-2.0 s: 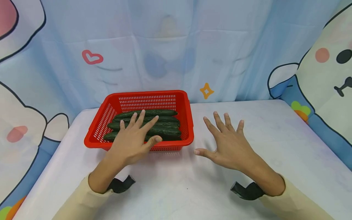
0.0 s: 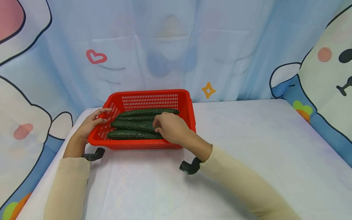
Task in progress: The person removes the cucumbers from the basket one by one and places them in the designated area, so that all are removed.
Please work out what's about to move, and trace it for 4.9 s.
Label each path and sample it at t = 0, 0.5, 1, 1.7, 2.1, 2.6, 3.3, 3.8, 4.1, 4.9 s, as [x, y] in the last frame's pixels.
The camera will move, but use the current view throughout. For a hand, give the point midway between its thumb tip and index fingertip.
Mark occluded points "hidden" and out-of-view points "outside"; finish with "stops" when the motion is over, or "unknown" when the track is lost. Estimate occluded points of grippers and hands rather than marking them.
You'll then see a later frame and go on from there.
long dark green cucumber: [147, 126] [147, 127] [147, 127] [147, 127] [147, 126] [147, 126] [148, 125] [158, 118] [174, 114] [215, 98]
right hand: [166, 129] [161, 126] [162, 128] [162, 128] [162, 125] [162, 126] [161, 125] [174, 119] [189, 114] [229, 99]

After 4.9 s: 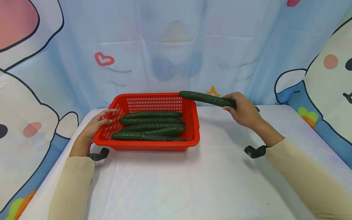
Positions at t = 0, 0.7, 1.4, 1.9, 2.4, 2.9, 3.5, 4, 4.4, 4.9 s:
long dark green cucumber: [219, 101] [234, 107] [228, 114] stops
right hand: [233, 103] [245, 105] [238, 112] [236, 113] [227, 108] [197, 118] [170, 135] [172, 136] [175, 136] [175, 137]

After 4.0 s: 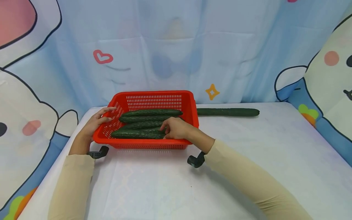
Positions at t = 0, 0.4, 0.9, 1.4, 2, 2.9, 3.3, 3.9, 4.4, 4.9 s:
tapered dark green cucumber: [147, 135] [147, 135] [147, 135] [147, 134] [147, 135] [148, 135] [148, 135] [148, 134] [149, 131] [152, 124]
right hand: [172, 134] [174, 134] [175, 135] [175, 136] [173, 136] [173, 135] [172, 135] [168, 130] [166, 126] [167, 122]

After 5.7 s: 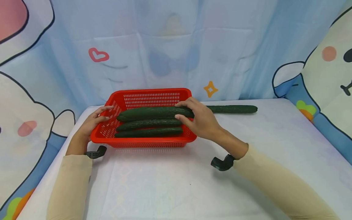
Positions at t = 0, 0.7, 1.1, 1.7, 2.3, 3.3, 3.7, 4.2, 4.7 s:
tapered dark green cucumber: [159, 113] [232, 97] [237, 106] [225, 112] [227, 113] stops
right hand: [186, 112] [259, 101] [260, 107] [246, 113] [246, 114] [245, 116] [246, 115] [221, 111] [181, 129]

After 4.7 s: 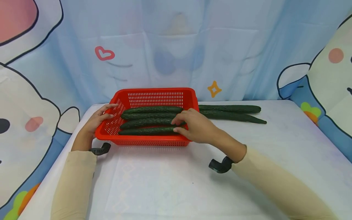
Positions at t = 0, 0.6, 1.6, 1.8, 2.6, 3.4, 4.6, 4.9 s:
right hand: [184, 128] [173, 127] [180, 130] [180, 130] [180, 129] [178, 133] [176, 133] [173, 132]

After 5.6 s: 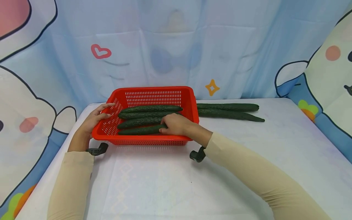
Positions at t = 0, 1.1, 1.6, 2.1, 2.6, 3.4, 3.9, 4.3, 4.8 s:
slender dark green cucumber: [151, 130] [151, 120] [153, 118] [178, 122] [196, 125] [221, 123] [238, 114] [236, 116] [224, 119]
right hand: [170, 127] [170, 117] [183, 118] [213, 123] [225, 126] [252, 123] [271, 116] [269, 119] [254, 119]

